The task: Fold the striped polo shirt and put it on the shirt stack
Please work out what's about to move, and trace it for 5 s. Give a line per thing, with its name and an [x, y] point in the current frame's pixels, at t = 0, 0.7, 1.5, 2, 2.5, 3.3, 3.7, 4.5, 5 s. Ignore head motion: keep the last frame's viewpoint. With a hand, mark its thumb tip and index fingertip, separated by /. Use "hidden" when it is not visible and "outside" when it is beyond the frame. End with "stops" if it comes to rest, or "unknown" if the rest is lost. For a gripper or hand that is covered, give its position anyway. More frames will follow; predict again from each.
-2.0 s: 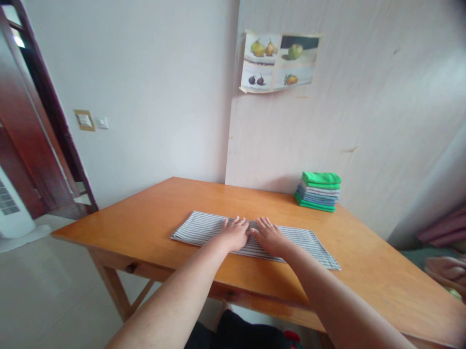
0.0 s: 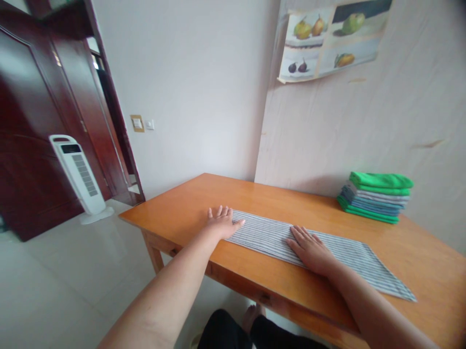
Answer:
left hand: [240, 221]/[232, 210] [237, 222]/[231, 213] [215, 213]/[211, 209] [226, 215]/[222, 208] [246, 226]/[240, 216] [261, 238]/[255, 223] stops

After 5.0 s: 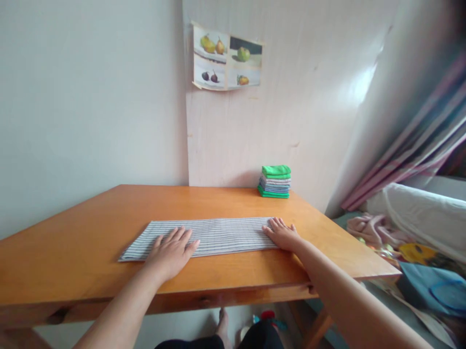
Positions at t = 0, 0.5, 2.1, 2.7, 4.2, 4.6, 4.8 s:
left hand: [196, 244]/[190, 231] [198, 244]/[192, 233] [151, 227]/[154, 227] [155, 239]/[144, 243] [177, 223]/[176, 217] [188, 227]/[188, 221] [190, 233]/[192, 228]
right hand: [265, 231]/[265, 225] [262, 234]/[256, 229] [213, 234]/[215, 222] [212, 237]/[213, 224] [213, 232]/[215, 218] stops

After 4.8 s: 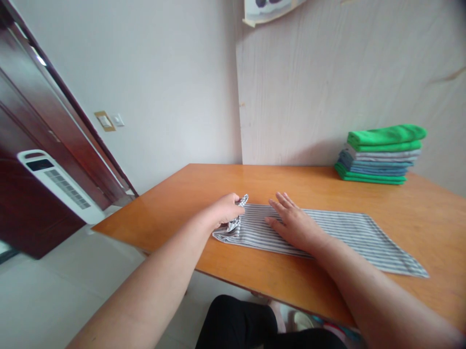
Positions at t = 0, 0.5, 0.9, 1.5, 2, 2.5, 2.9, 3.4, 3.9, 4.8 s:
left hand: [243, 215]/[245, 209] [245, 215]/[246, 213] [251, 217]/[249, 213] [234, 198]/[237, 195] [234, 201]/[239, 198] [235, 202]/[240, 198] [234, 203]/[240, 199] [234, 206]/[241, 200] [234, 204]/[241, 199] [222, 239]/[221, 224]
right hand: [268, 219]/[270, 202] [268, 220]/[269, 202] [269, 220]/[270, 202] [268, 221]/[268, 204] [261, 230]/[254, 223] [259, 225]/[249, 220] [254, 211]/[262, 222] [249, 215]/[254, 220] [243, 214]/[245, 202] [238, 203]/[246, 189]

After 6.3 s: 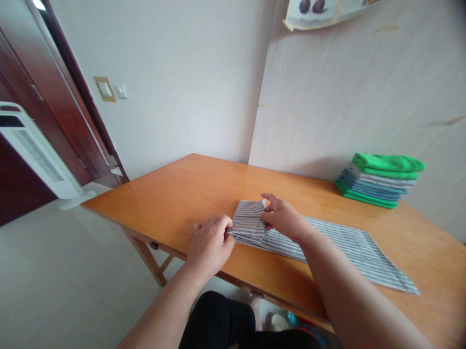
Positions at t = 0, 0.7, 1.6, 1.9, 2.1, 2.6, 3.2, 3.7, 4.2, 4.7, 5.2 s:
gray and white striped polo shirt: [306, 239] [306, 240] [305, 239] [304, 239] [304, 239] [304, 238] [306, 239] [293, 238] [292, 237] [298, 237] [304, 239]
left hand: [226, 236]/[231, 231] [227, 237]/[233, 232] [227, 237]/[236, 232] [227, 237]/[235, 234] [228, 238]/[235, 235] [233, 235]/[235, 237] [236, 234]/[236, 237] [244, 239]/[238, 238] [243, 240]/[241, 240] [241, 239]/[239, 242] [232, 216]/[232, 222]
right hand: [262, 219]/[260, 197] [262, 220]/[259, 198] [266, 220]/[262, 196] [266, 222]/[262, 199] [270, 217]/[265, 201] [253, 224]/[255, 207] [255, 240]/[254, 208] [261, 236]/[259, 210] unknown

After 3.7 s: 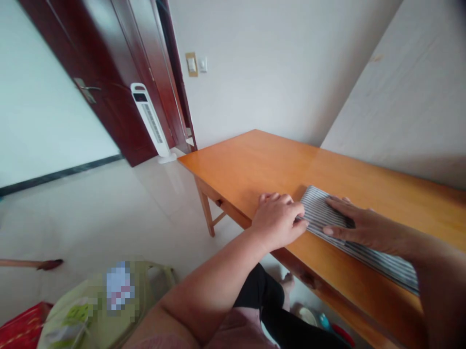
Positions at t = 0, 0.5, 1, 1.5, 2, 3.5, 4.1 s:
gray and white striped polo shirt: [379, 244] [376, 243] [387, 246] [398, 252] [396, 258] [387, 259] [399, 256]
left hand: [308, 223]/[300, 219] [306, 223]/[304, 223] [304, 221]/[301, 224] [299, 196]/[296, 202] [308, 182]/[303, 186] [307, 186]/[308, 190] [331, 191]/[336, 194]

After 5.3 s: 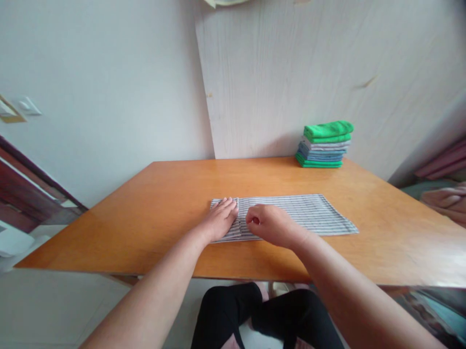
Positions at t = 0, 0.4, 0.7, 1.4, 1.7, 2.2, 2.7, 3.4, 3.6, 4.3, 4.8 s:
gray and white striped polo shirt: [280, 217] [281, 217] [280, 217] [282, 216] [282, 216] [282, 216] [282, 216] [282, 216] [282, 216] [268, 213] [271, 214]
left hand: [237, 209]/[238, 203] [237, 208]/[237, 203] [237, 209]/[237, 204] [241, 214]/[236, 202] [242, 215]/[237, 201] [242, 215]/[237, 201] [233, 208]/[234, 199] [244, 218]/[235, 200] [245, 220]/[235, 199] [248, 222]/[235, 199] unknown
right hand: [253, 223]/[251, 226] [241, 239]/[246, 236] [243, 232]/[246, 236] [246, 241]/[241, 239] [246, 244]/[243, 246] [245, 243]/[241, 241] [247, 241]/[248, 244] [261, 229]/[259, 216] [270, 232]/[271, 213] [323, 207]/[332, 208] [320, 208]/[322, 210]

